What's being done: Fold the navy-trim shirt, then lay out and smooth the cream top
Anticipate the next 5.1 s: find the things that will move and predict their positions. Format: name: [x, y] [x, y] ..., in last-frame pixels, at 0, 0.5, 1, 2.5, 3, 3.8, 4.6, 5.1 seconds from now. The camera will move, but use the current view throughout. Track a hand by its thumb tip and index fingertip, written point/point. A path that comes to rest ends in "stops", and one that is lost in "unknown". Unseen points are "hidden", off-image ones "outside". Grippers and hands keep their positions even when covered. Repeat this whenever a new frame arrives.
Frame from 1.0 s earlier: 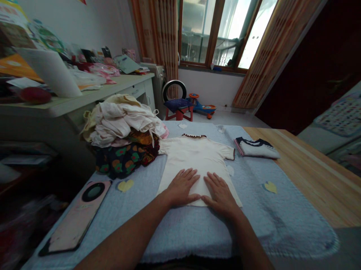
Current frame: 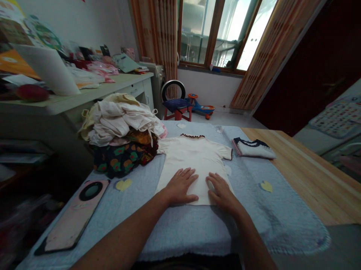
right hand: [211, 191]/[206, 179] [198, 191]/[198, 177] [200, 195]/[201, 178] [210, 194]/[210, 178] [214, 194]/[214, 179] [216, 194]/[217, 179] [214, 193]/[220, 178] [222, 194]/[221, 180]

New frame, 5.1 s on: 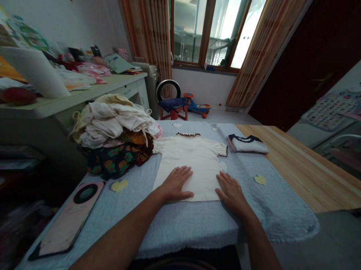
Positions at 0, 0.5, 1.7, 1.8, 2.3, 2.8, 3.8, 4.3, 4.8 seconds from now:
left hand: [193, 197]/[194, 173] [192, 196]/[193, 173] [190, 188]/[193, 173] [190, 188]/[193, 173] [190, 189]/[193, 173] [190, 188]/[192, 173] [182, 172]/[179, 160] stops
right hand: [218, 189]/[216, 176] [222, 189]/[220, 178] [204, 183]/[209, 170] [204, 183]/[210, 170] [196, 168]/[199, 158] [199, 165]/[207, 156] [201, 164]/[206, 155] [201, 163]/[209, 155] [198, 163]/[197, 155]

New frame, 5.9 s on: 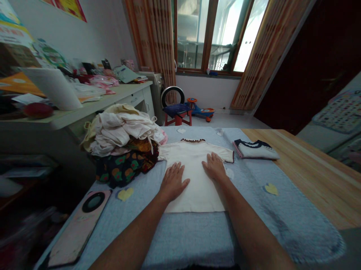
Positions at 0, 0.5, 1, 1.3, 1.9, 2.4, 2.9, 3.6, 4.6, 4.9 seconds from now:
left hand: [187, 180]/[184, 166] [189, 181]/[185, 167] [184, 173]/[181, 162] [180, 171]/[179, 162] [195, 194]/[196, 180] [191, 188]/[194, 179] [195, 192]/[199, 191] [201, 205]/[204, 201] [197, 194]/[202, 190] [194, 189]/[199, 184]
right hand: [204, 162]/[208, 155] [205, 163]/[207, 157] [205, 163]/[204, 158] [205, 163]/[204, 158] [205, 164]/[205, 157] [198, 189]/[197, 174] [207, 189]/[204, 175] [209, 188]/[206, 178] [206, 188]/[204, 181] [203, 193]/[201, 182]

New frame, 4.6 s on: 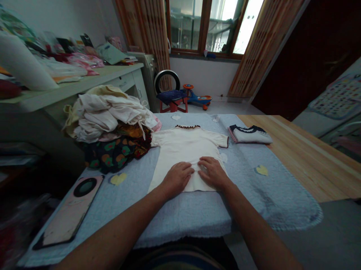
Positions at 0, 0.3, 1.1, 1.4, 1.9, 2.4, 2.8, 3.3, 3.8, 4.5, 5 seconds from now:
left hand: [190, 177]/[195, 174] [188, 173]/[193, 168] [193, 185]/[199, 180] [193, 185]/[199, 180] [192, 185]/[201, 182] [208, 196]/[212, 189] [209, 193]/[214, 185] [207, 190]/[211, 188] [207, 194]/[210, 188] [210, 195]/[212, 184] [206, 186]/[209, 185]
right hand: [200, 171]/[198, 165] [197, 176]/[195, 166] [200, 169]/[197, 161] [202, 166]/[198, 158] [209, 173]/[208, 161] [212, 168]/[211, 159] [214, 169]/[212, 161] [218, 163]/[217, 157] [222, 172]/[225, 174] [222, 169]/[222, 165] [224, 168]/[225, 170]

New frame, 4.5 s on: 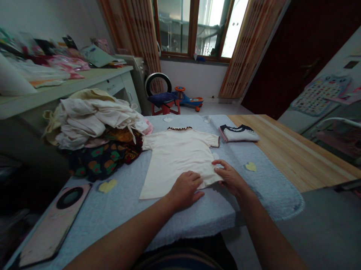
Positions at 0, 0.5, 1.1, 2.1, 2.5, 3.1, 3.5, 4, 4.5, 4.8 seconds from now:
left hand: [203, 195]/[204, 184] [199, 186]/[202, 184] [198, 190]/[198, 191] [200, 194]/[201, 194] [200, 199]/[206, 196] [187, 177]/[190, 168] [181, 177]/[182, 164] [172, 187]/[177, 171] [183, 165]/[184, 156] [179, 155]/[176, 147]
right hand: [213, 168]/[213, 164] [215, 167]/[216, 169] [221, 179]/[219, 176] [199, 161]/[197, 154] [185, 168]/[180, 159] [192, 157]/[190, 155] [193, 157]/[190, 155] [193, 157]/[190, 154] [190, 159]/[186, 155] [190, 159]/[192, 150]

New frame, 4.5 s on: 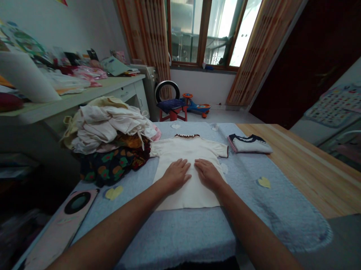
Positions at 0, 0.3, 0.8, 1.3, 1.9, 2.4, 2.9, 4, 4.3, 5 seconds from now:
left hand: [190, 175]/[191, 165] [186, 164]/[183, 155] [180, 161]/[181, 154] [179, 162]/[180, 155] [180, 162]/[181, 155] [183, 164]/[185, 158] [186, 167]/[191, 163] [181, 164]/[180, 155] [184, 164]/[187, 163] [183, 165]/[181, 156]
right hand: [197, 168]/[193, 165] [197, 168]/[199, 159] [191, 174]/[186, 164] [195, 171]/[198, 160] [199, 163]/[201, 160] [194, 161]/[193, 155] [195, 161]/[200, 152] [201, 159]/[204, 154] [201, 159]/[199, 156] [198, 161]/[200, 155]

